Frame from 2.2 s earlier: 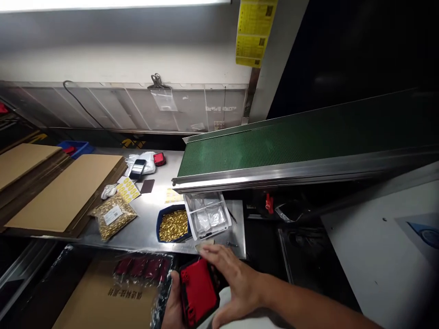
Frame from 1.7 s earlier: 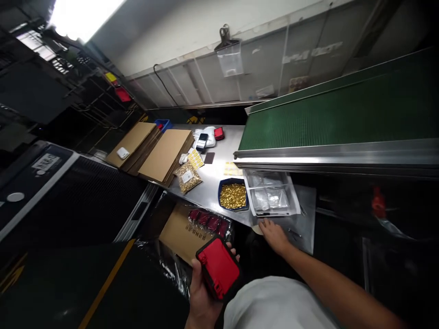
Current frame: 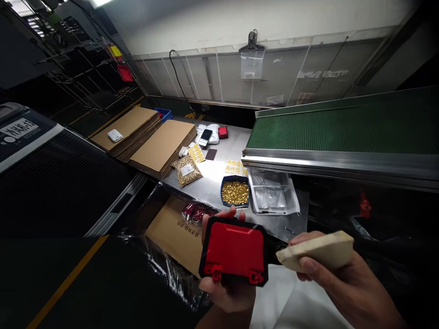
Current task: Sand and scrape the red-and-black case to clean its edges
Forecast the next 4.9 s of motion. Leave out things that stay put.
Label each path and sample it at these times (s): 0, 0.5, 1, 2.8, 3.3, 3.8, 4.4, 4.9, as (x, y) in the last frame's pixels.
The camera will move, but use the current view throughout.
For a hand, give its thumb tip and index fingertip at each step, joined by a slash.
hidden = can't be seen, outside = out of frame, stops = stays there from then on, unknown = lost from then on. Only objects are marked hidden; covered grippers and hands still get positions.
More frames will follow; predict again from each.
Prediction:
red-and-black case: (235, 251) (248, 259) (255, 264) (256, 249) (255, 247) (258, 242) (260, 247) (252, 258)
beige sanding block: (317, 251) (326, 248) (330, 253) (292, 239) (302, 273) (299, 243) (315, 214) (276, 225)
left hand: (203, 281)/(206, 221) (271, 293)/(210, 245) (221, 297)/(221, 226) (223, 242)/(237, 218) (223, 241)/(235, 215) (228, 234)/(241, 213) (222, 233)/(251, 213) (218, 242)/(244, 225)
right hand: (301, 258)/(294, 246) (310, 254)/(303, 244) (305, 258)/(304, 241) (283, 248)/(273, 228) (281, 266)/(271, 248) (285, 246)/(275, 231) (296, 215)/(297, 211) (274, 226)/(274, 229)

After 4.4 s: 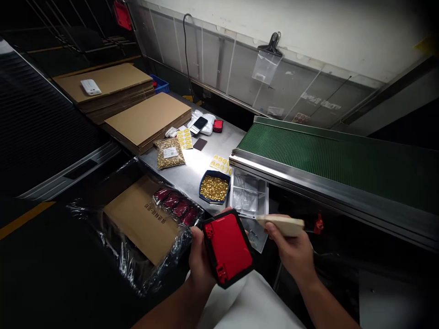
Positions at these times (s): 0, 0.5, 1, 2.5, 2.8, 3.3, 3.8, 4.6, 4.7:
red-and-black case: (227, 247) (218, 257) (208, 258) (242, 253) (247, 258) (236, 258) (244, 263) (248, 260) (247, 258)
beige sanding block: (281, 224) (242, 227) (237, 227) hidden hidden (241, 221) stops
metal nail clipper: (253, 236) (253, 236) (253, 236) (253, 236) (253, 236) (253, 236) (257, 230) (269, 237) (270, 237)
left hand: (193, 227)/(227, 213) (187, 235)/(218, 222) (172, 238)/(210, 227) (260, 298)/(248, 225) (266, 307)/(254, 230) (251, 290)/(236, 231) (247, 272)/(249, 234) (245, 267)/(256, 230) (243, 265)/(255, 227)
right hand: (266, 223)/(267, 218) (240, 227)/(239, 230) (238, 224)/(239, 236) (264, 226)/(253, 231) (263, 232)/(255, 236) (255, 235)/(261, 229) (261, 233)/(261, 233) (281, 246)/(278, 232) (281, 242)/(276, 230)

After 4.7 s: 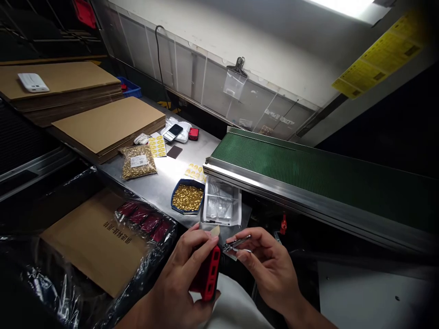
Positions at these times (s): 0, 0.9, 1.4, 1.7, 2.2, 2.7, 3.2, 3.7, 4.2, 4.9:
red-and-black case: (209, 273) (209, 266) (210, 265) (210, 267) (210, 269) (210, 275) (211, 278) (208, 277) (204, 263) (197, 277)
metal nail clipper: (236, 245) (238, 237) (239, 239) (243, 231) (238, 243) (243, 239) (242, 252) (243, 256) (242, 250) (237, 252)
left hand: (206, 281)/(216, 238) (204, 278)/(219, 232) (205, 278)/(220, 232) (204, 282)/(220, 233) (202, 285)/(222, 235) (202, 291)/(225, 238) (201, 295)/(224, 243) (206, 295)/(219, 242) (211, 284)/(213, 231) (209, 264)/(202, 237)
right hand: (239, 251)/(236, 239) (241, 244)/(239, 233) (241, 244)/(239, 233) (245, 237)/(244, 228) (240, 253)/(236, 238) (245, 249)/(243, 237) (241, 259)/(236, 247) (249, 267)/(246, 248) (245, 252)/(243, 238) (237, 255)/(237, 253)

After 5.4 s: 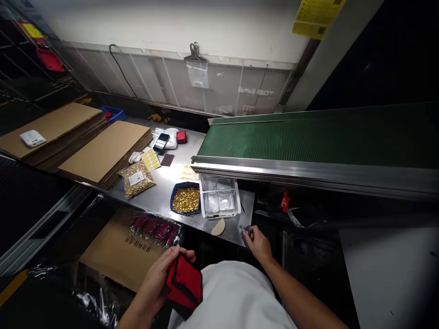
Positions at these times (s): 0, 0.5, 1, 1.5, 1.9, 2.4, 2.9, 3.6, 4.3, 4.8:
red-and-black case: (184, 283) (186, 278) (183, 277) (178, 287) (184, 287) (184, 291) (186, 290) (196, 258) (191, 256) (203, 253)
metal nail clipper: (246, 230) (240, 232) (190, 255) (173, 262) (180, 259) (173, 260) (184, 257) (207, 221) (217, 210) (225, 213)
left hand: (184, 252)/(185, 252) (188, 245)/(190, 252) (161, 237)/(187, 236) (155, 239)/(188, 237) (161, 235)/(193, 236) (167, 234)/(194, 240) (168, 235)/(194, 242) (180, 260)/(186, 239) (192, 271)/(182, 250) (187, 265)/(189, 246)
right hand: (247, 236)/(250, 235) (239, 231)/(242, 241) (190, 263)/(196, 261) (175, 272)/(176, 268) (180, 265)/(186, 269) (181, 268)/(174, 256) (193, 264)/(181, 251) (210, 219)/(210, 230) (220, 213)/(215, 220) (231, 209)/(222, 220)

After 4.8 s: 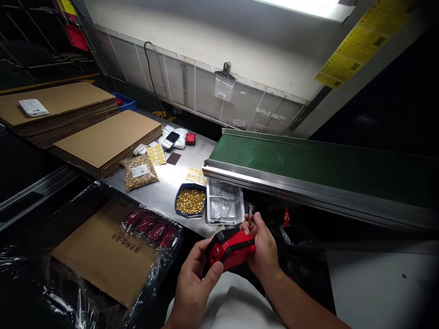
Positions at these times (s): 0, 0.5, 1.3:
red-and-black case: (231, 249) (236, 255) (236, 270)
metal nail clipper: (250, 215) (262, 217) (264, 231)
left hand: (222, 259)/(215, 242) (229, 272)/(222, 250) (245, 291)/(233, 248)
right hand: (259, 212)/(245, 221) (269, 221)/(254, 222) (270, 241)/(258, 230)

